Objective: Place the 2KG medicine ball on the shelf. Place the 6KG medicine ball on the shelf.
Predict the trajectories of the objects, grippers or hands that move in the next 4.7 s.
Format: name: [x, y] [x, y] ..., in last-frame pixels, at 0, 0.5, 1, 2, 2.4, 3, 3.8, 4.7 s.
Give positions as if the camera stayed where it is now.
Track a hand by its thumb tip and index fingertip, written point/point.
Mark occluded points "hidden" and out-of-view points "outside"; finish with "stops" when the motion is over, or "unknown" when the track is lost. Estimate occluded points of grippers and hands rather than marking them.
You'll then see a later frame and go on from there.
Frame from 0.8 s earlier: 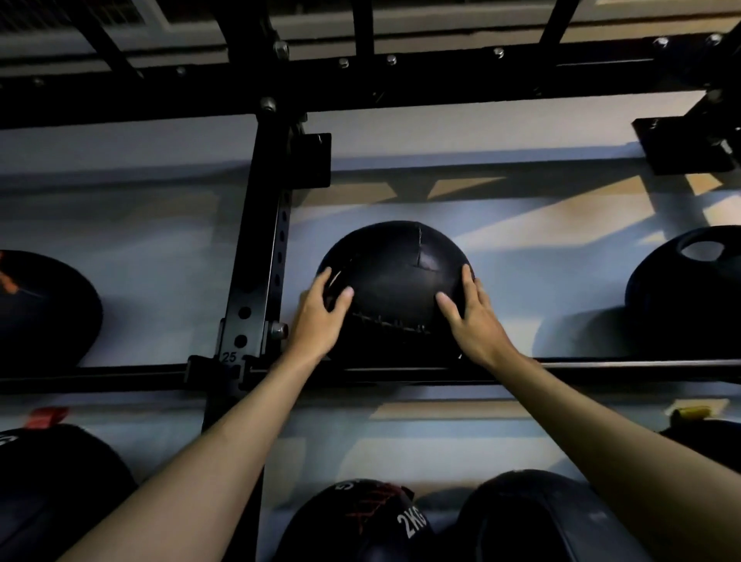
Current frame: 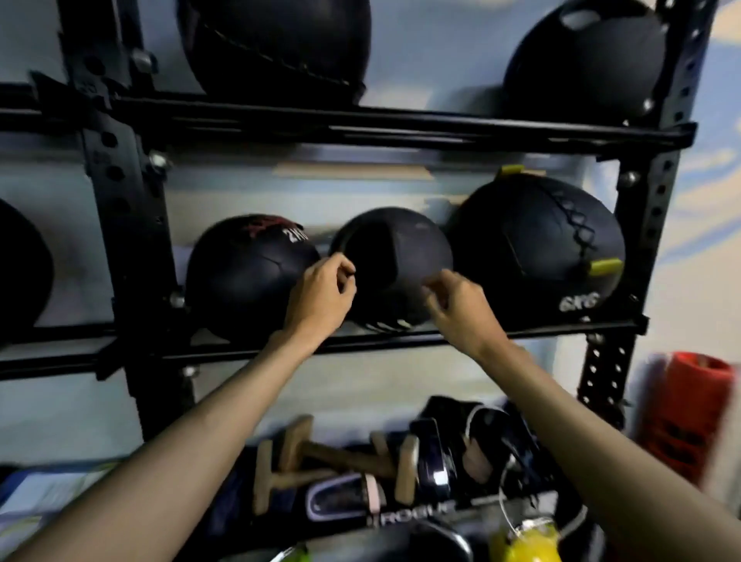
black 6KG medicine ball with handles and red logo: hidden outside outside outside outside outside outside [673, 519]
left hand: [354, 286]/[357, 281] [600, 546]/[601, 541] outside outside outside outside outside [632, 507]/[624, 514]
right hand: [430, 302]/[432, 303] outside outside outside outside outside outside outside

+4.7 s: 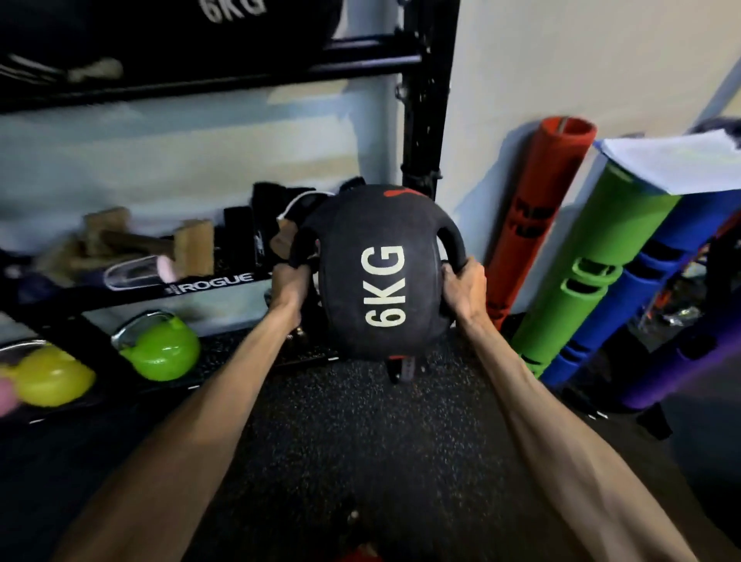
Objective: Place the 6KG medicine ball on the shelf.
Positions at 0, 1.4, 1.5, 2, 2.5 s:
black 6KG medicine ball with handles and red logo: [377, 272] hidden hidden outside outside

